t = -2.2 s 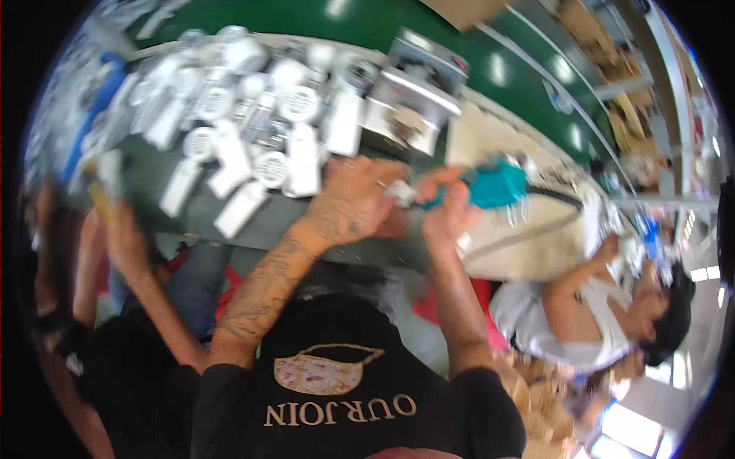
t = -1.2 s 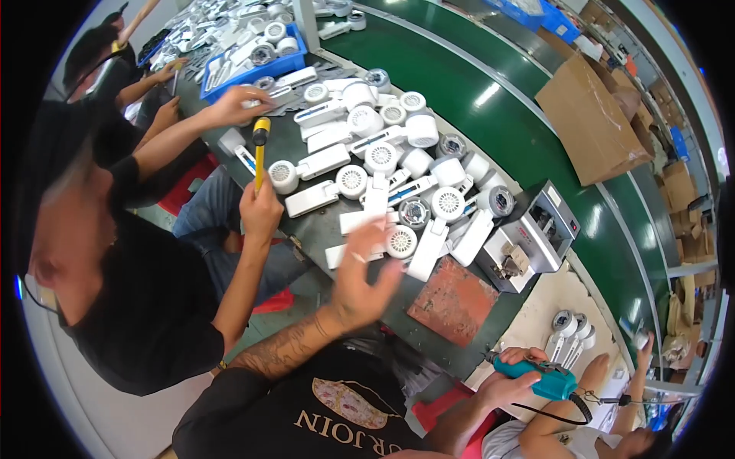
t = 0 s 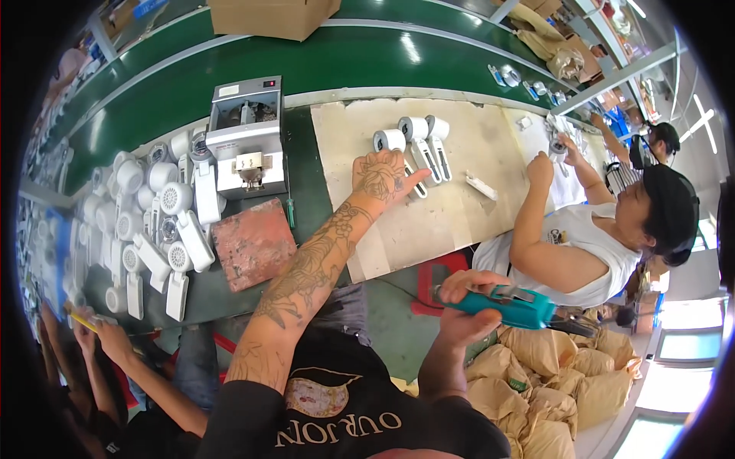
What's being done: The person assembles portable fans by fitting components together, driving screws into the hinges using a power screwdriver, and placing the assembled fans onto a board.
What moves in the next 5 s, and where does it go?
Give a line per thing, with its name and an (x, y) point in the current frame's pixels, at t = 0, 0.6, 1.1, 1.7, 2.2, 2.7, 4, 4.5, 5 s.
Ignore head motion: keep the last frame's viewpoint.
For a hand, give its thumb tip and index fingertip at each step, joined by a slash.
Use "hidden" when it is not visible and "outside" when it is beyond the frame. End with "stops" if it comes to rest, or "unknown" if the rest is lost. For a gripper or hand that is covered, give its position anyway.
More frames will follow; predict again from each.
teal power screwdriver: (501, 305) (411, 248) (300, 152) (272, 142) (296, 169) (284, 160) (317, 170) (351, 195) (341, 205)
white portable fan: (402, 158) (350, 194) (276, 240) (266, 229) (270, 229) (268, 229) (270, 232) stops
left hand: (425, 176)/(399, 167) (343, 208)/(331, 193) (283, 249)/(275, 227) (283, 237)/(270, 214) (286, 239)/(270, 220) (285, 239)/(268, 217) (280, 239)/(274, 217) (285, 233)/(279, 214) (285, 232)/(278, 213)
right hand: (498, 326)/(478, 274) (381, 250)/(385, 231) (277, 163)/(268, 150) (245, 148)/(250, 149) (266, 176)/(274, 169) (260, 168)/(269, 173) (311, 168)/(291, 156) (348, 198)/(330, 173) (340, 213)/(318, 183)

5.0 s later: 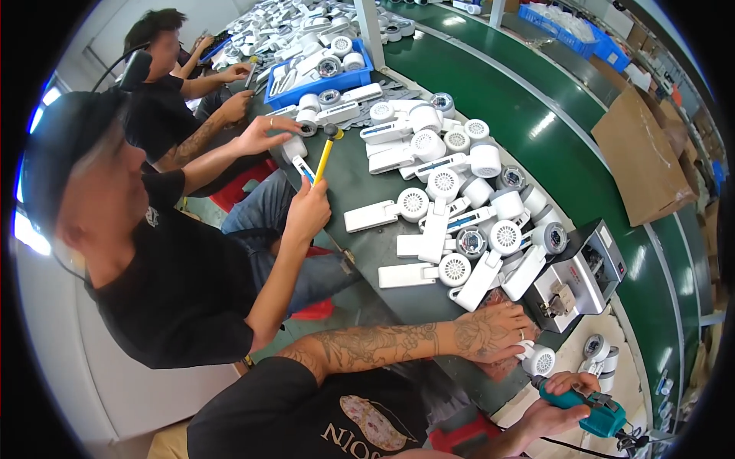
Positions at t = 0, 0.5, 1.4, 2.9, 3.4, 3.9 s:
teal power screwdriver: (583, 405) (585, 420) (587, 375) outside (547, 444) (608, 370)
white portable fan: (526, 352) (533, 366) (534, 345) (361, 192) stops
white portable fan: (591, 355) (591, 355) hidden (593, 367) (592, 372) (535, 357)
left hand: (519, 351)/(531, 337) (512, 364)/(526, 349) (519, 348)/(536, 332) (593, 385)/(586, 360) (573, 373)/(579, 357) (514, 346)/(528, 336)
right hand: (586, 414)/(583, 372) (589, 420)/(589, 383) (573, 366)/(564, 352) outside/(549, 436) (540, 445)/(546, 416) (606, 373)/(593, 340)

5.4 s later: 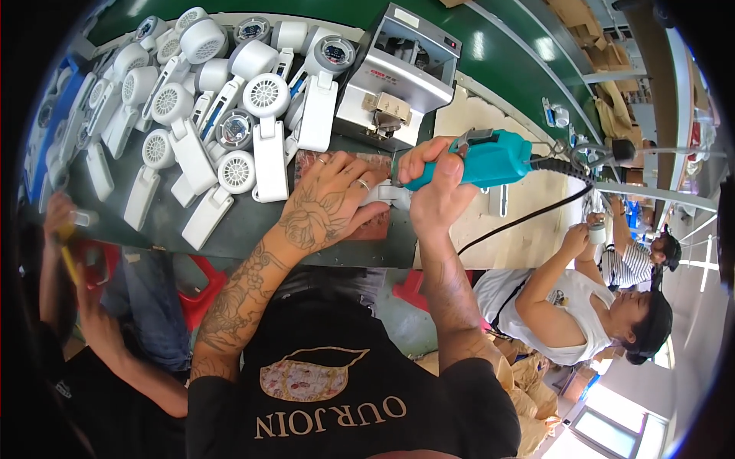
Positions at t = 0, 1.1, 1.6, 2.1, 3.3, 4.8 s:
teal power screwdriver: (473, 162) (500, 184) (479, 198) (497, 220) (506, 315) (484, 227)
white portable fan: (387, 194) (389, 193) (389, 195) (395, 226) hidden hidden
white portable fan: (501, 197) (501, 197) (501, 197) (501, 197) (487, 153) (378, 213)
left hand: (383, 208)/(384, 173) (376, 199)/(387, 171) (377, 202)/(386, 175) (373, 234)/(384, 215) (490, 165)/(472, 140) (367, 223)/(377, 195)
right hand: (451, 159)/(428, 153) (485, 174)/(451, 143) (459, 199)/(436, 175) (510, 223)/(471, 198) (503, 328)/(476, 284) (486, 249)/(443, 185)

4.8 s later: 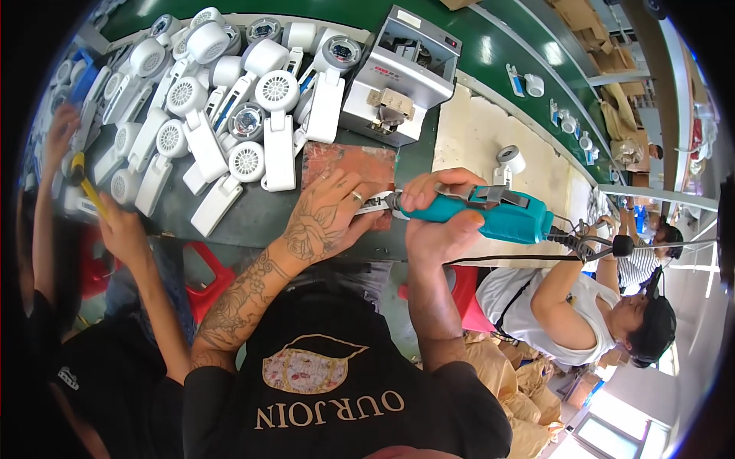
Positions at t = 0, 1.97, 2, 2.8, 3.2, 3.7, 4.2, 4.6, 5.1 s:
teal power screwdriver: (482, 212) (503, 228) (502, 229) (450, 141) stops
white portable fan: (381, 203) (389, 201) (388, 202) (365, 210) (363, 210) (359, 211) (367, 210) (367, 209) (374, 211)
white fan handle cover: hidden hidden hidden (369, 241) (402, 241) (413, 241) (378, 249) (376, 248) (372, 245)
left hand: (371, 214)/(381, 186) (373, 214)/(380, 192) (372, 213)/(379, 192) (362, 226)/(373, 213) (349, 220)/(375, 211) (370, 229)/(378, 219) (348, 218)/(372, 209) (344, 217)/(373, 208) (363, 222)/(381, 213)
right hand: (484, 230)/(443, 173) (507, 245)/(466, 159) (505, 247)/(465, 160) (422, 240)/(449, 212) (389, 261)/(415, 223) (403, 263)/(431, 224) (372, 258)/(387, 222) (368, 254)/(377, 224) (361, 259)/(380, 239)

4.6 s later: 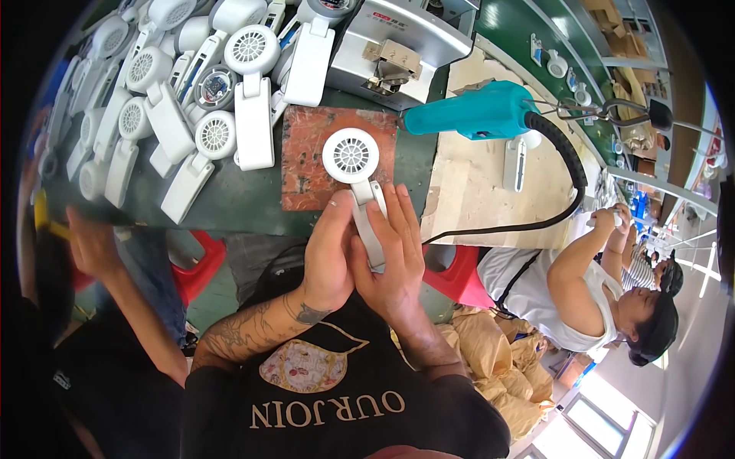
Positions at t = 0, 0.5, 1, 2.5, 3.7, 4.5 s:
teal power screwdriver: (473, 112) (473, 112) (473, 112) (473, 112) (543, 171) (526, 168)
white portable fan: (362, 190) (354, 193) (331, 177) (333, 198) (391, 158) (387, 164)
white fan handle cover: (372, 232) (367, 229) (341, 214) (316, 229) (375, 164) (374, 167)
left hand: (334, 195)/(369, 183) (357, 202)/(378, 190) (322, 179)/(345, 163) (334, 230)/(325, 196) (373, 176)/(372, 157) (380, 176)/(368, 159)
right hand: (363, 238)/(374, 204) (354, 244)/(377, 224) (329, 265)/(357, 246) (425, 208)/(459, 182) (553, 209)/(475, 124) (502, 178)/(448, 106)

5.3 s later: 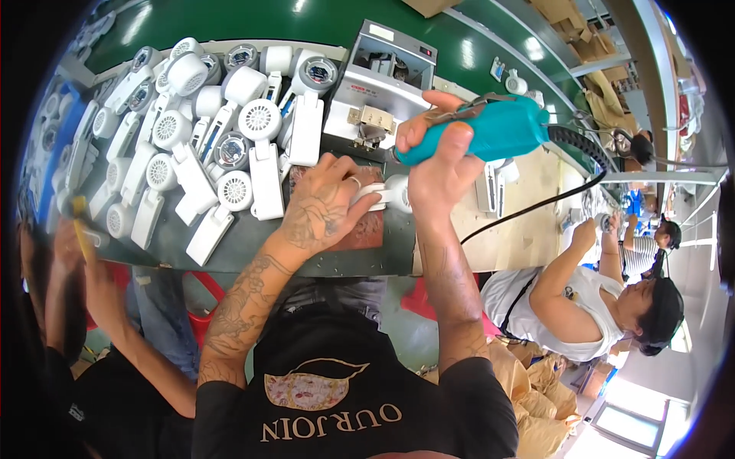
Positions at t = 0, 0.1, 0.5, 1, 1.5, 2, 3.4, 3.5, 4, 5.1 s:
teal power screwdriver: (480, 132) (464, 112) (439, 102) (464, 152) (459, 159) (461, 141) (467, 180) (468, 180) (506, 273) (492, 282)
white portable fan: (382, 195) (382, 195) (381, 198) (379, 199) (380, 199) (381, 197) (380, 194) (380, 193) (261, 163) hidden
white fan handle cover: (367, 195) (367, 196) (367, 200) (365, 200) (367, 200) (367, 198) (370, 192) (370, 192) (250, 190) hidden
white portable fan: (488, 184) (488, 184) (488, 184) (488, 184) (488, 184) (488, 184) (488, 184) (488, 184) (488, 184) (473, 168)
left hand: (373, 199)/(368, 183) (372, 201)/(369, 178) (372, 211)/(375, 179) (372, 211)/(374, 180) (372, 212)/(375, 180) (373, 209)/(373, 178) (372, 206)/(380, 180) (370, 205)/(377, 178) (264, 201)/(247, 170) (468, 182)/(458, 162)
right hand: (468, 129)/(426, 100) (440, 102)/(414, 85) (408, 94)/(394, 93) (441, 149)/(417, 133) (435, 153)/(415, 144) (434, 134)/(415, 124) (441, 180)/(423, 174) (439, 178)/(422, 172) (525, 283)/(485, 241) (473, 290)/(461, 255)

